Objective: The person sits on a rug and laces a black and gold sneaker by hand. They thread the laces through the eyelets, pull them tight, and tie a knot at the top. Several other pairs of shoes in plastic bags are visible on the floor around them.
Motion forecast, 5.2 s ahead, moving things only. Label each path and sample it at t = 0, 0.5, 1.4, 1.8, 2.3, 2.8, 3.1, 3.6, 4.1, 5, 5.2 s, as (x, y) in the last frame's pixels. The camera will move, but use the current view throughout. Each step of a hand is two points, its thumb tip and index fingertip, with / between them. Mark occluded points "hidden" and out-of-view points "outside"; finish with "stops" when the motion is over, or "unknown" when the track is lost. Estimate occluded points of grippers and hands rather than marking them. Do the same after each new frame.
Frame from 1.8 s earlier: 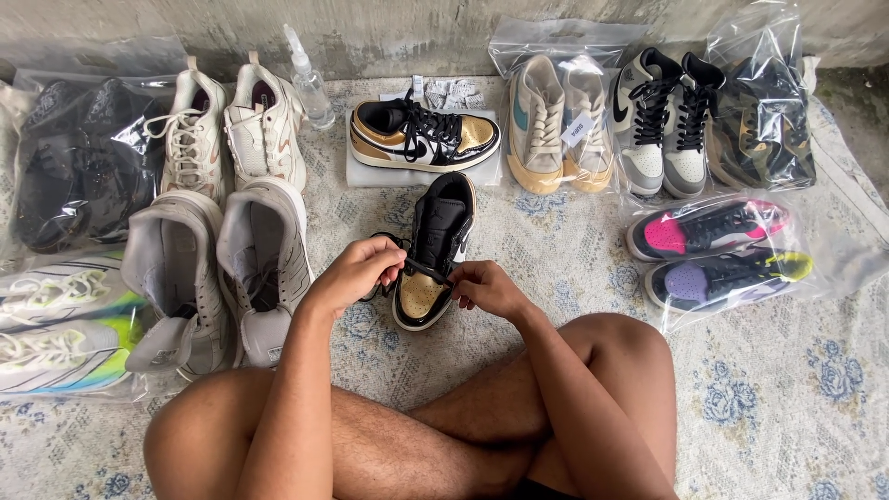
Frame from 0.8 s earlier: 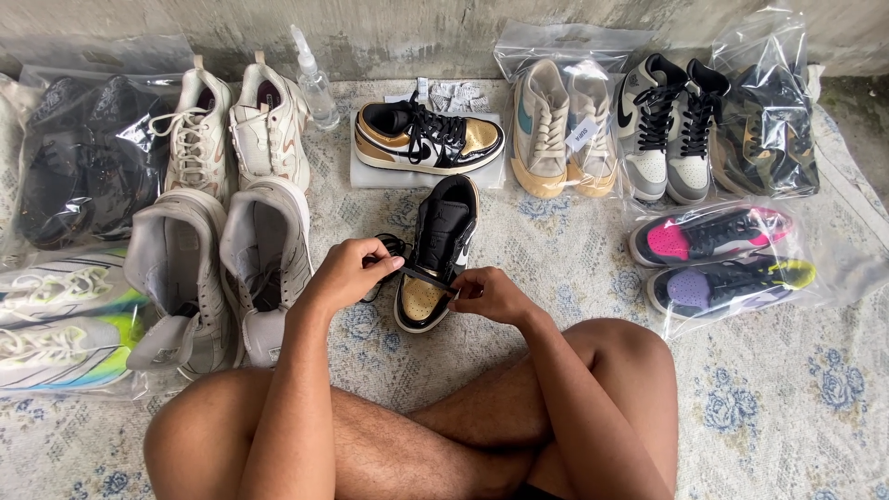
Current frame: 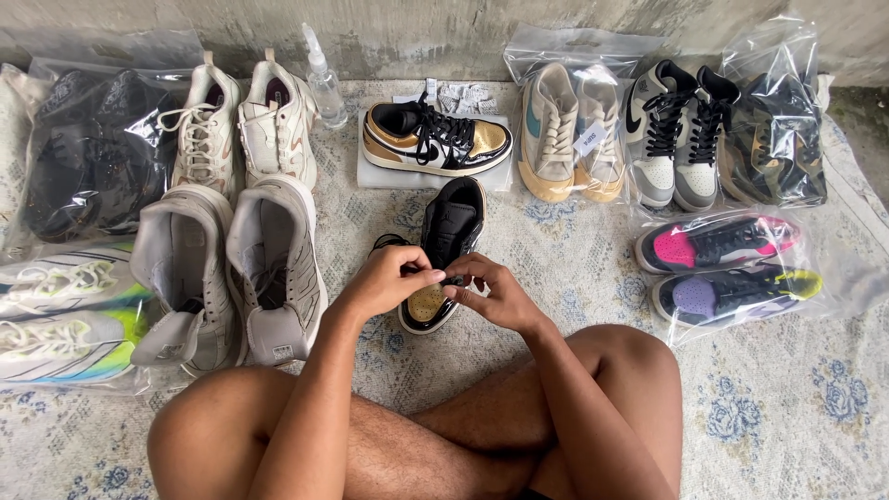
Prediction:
black shoelace: (442, 281) (429, 278) (411, 282) (421, 287) (423, 274) (431, 281) (442, 287) (441, 276) (446, 292) (447, 291) (457, 300)
left hand: (434, 277)/(429, 282) (393, 279)/(394, 284) (398, 281)/(391, 287) (399, 278)/(388, 284) (408, 280)/(403, 284) (411, 285)/(403, 292) (399, 290)/(395, 294) (429, 283)/(426, 287) (405, 288)/(401, 291) (414, 287)/(410, 292) (403, 288)/(400, 294)
right hand: (448, 295)/(443, 277) (479, 291)/(480, 291) (430, 271)/(434, 271) (456, 261)/(462, 264) (432, 261)/(432, 247) (455, 286)/(454, 290) (498, 290)/(497, 298) (449, 285)/(441, 270) (486, 306)/(496, 312) (475, 304)/(483, 311) (507, 319)/(520, 323)

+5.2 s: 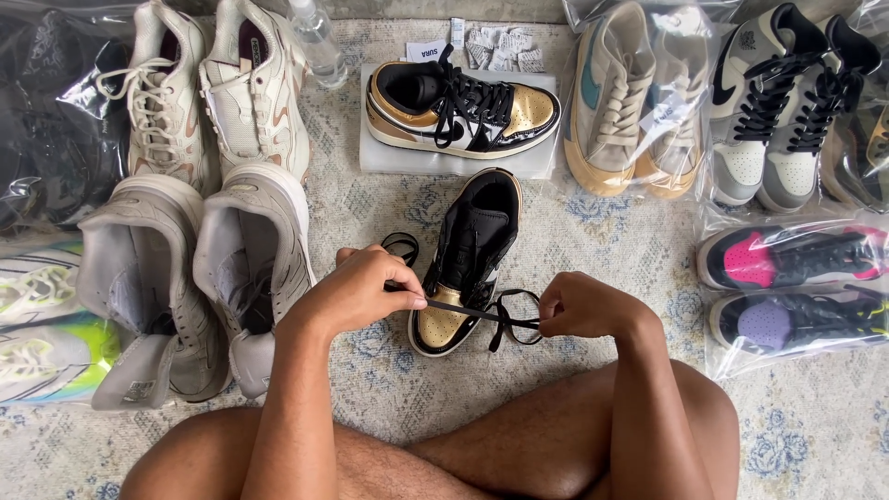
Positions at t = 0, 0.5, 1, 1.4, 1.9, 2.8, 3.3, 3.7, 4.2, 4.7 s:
black shoelace: (479, 312) (465, 304) (485, 313) (470, 298) (483, 307) (465, 301) (478, 313) (475, 308) (459, 308) (469, 333)
left hand: (415, 307)/(410, 312) (453, 310)/(444, 313) (413, 305)/(408, 308) (443, 303)/(436, 307) (422, 305)/(418, 308) (444, 300)/(447, 301) (410, 294)/(415, 293) (428, 296)/(438, 292) (436, 301)/(447, 292) (440, 305)/(451, 296)
right hand: (538, 330)/(553, 335) (478, 318)/(465, 311) (537, 326)/(551, 334) (487, 314)/(473, 288) (513, 314)/(526, 327) (474, 312)/(469, 313) (510, 332)/(514, 336) (481, 318)/(475, 302) (456, 314)/(454, 311) (459, 310)/(456, 326)

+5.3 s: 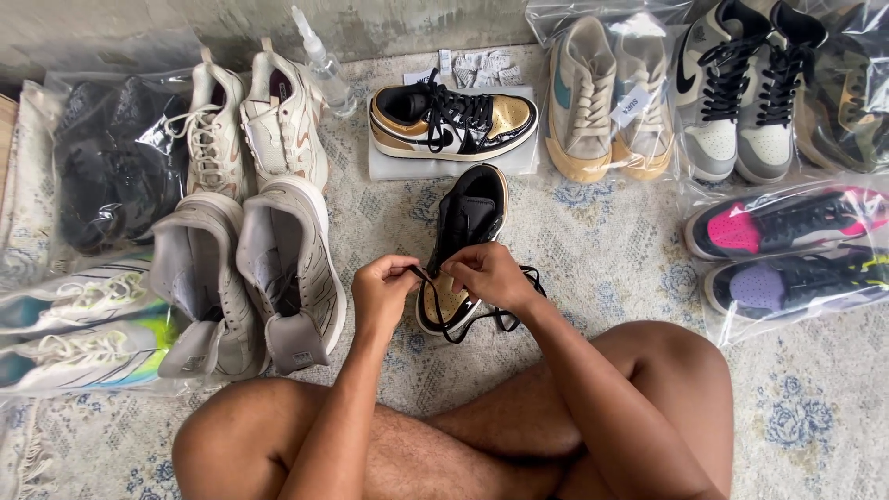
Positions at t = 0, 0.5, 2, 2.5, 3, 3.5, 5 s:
black shoelace: (461, 319) (464, 326) (463, 316) (463, 315) (462, 317) (461, 319) (456, 291)
left hand: (415, 276)/(415, 263) (423, 281)/(422, 270) (417, 283)/(421, 270) (419, 281)/(417, 273) (428, 283)/(425, 279) stops
right hand: (456, 271)/(446, 274) (456, 275)/(444, 276) (451, 281)/(469, 289) (452, 279)/(447, 268) (452, 282)/(448, 274) (443, 286)/(443, 282) (482, 292)/(490, 293)

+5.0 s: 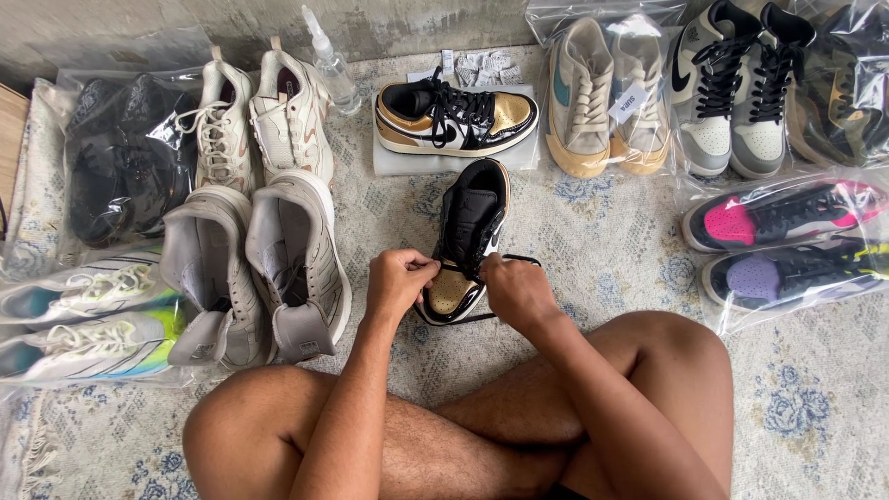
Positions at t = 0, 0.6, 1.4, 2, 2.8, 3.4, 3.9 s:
black shoelace: (461, 275) (465, 284) (404, 260) (336, 263) (412, 270) (435, 287) (442, 290)
left hand: (432, 269)/(433, 264) (438, 270)/(431, 258) (314, 243)/(344, 219) (151, 280)/(181, 220) (410, 280)/(383, 256) (454, 276)/(442, 249) (451, 275)/(450, 270)
right hand: (486, 276)/(494, 278) (487, 288)/(498, 272) (476, 283)/(482, 278) (471, 281)/(481, 281) (477, 277)/(482, 277) (471, 261)/(477, 253) (468, 281)/(475, 278)

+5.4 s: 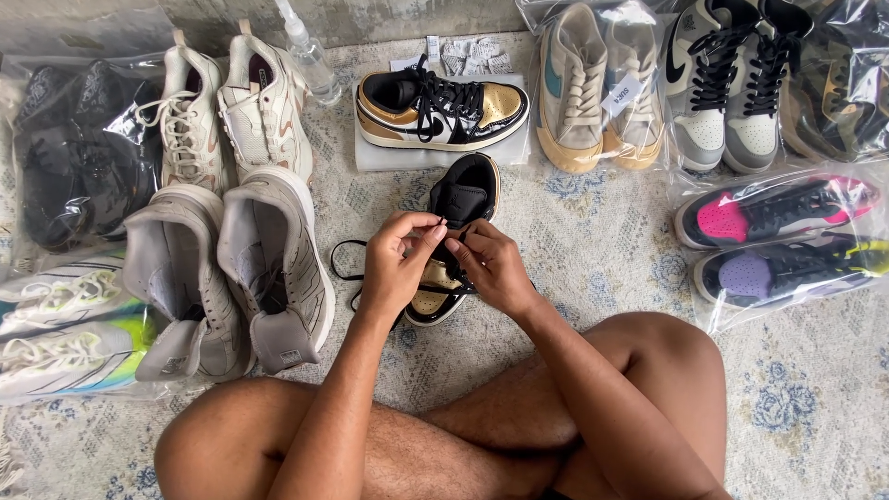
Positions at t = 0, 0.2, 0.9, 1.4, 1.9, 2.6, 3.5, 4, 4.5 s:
black shoelace: (433, 281) (432, 282) (433, 284) (434, 282) (434, 283) (460, 281) (463, 255) (479, 232) (475, 236)
left hand: (442, 231)/(443, 226) (447, 235)/(447, 228) (457, 245)/(449, 232) (452, 238)/(448, 232) (457, 241)/(448, 237) (465, 250)/(421, 208) (469, 272)/(424, 244) stops
right hand: (449, 243)/(460, 268) (449, 244)/(459, 265) (446, 249)/(457, 272) (442, 253)/(450, 257) (440, 270)/(439, 247) (467, 223)/(465, 222) (476, 188)/(478, 195) (539, 149)/(534, 161) (548, 147)/(540, 159)

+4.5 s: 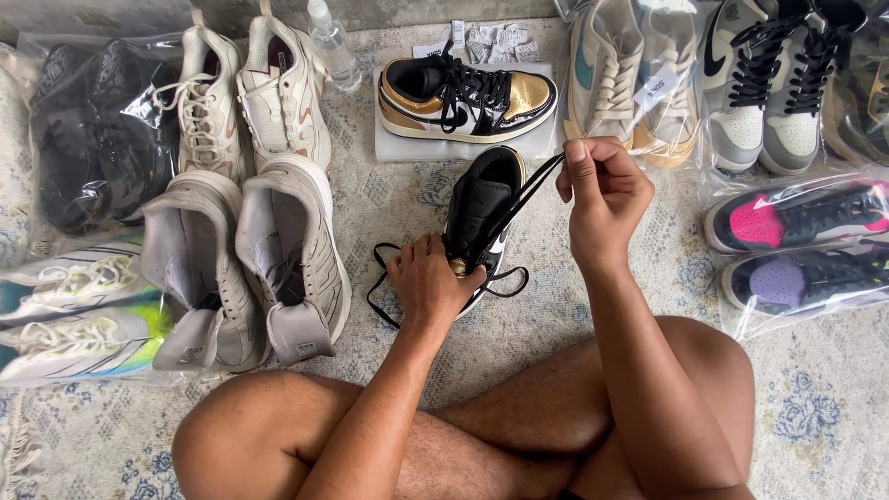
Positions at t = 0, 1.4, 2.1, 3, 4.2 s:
black shoelace: (493, 233) (465, 271) (425, 251) (456, 257) (457, 258)
left hand: (480, 264)/(437, 236) (471, 219)/(471, 218) (358, 163)/(366, 156) (477, 186)/(483, 178) (477, 191)/(477, 196)
right hand: (576, 143)/(567, 155) (469, 206)/(468, 209) (477, 235)/(469, 220) (475, 226)/(463, 199) (459, 218)/(454, 232)

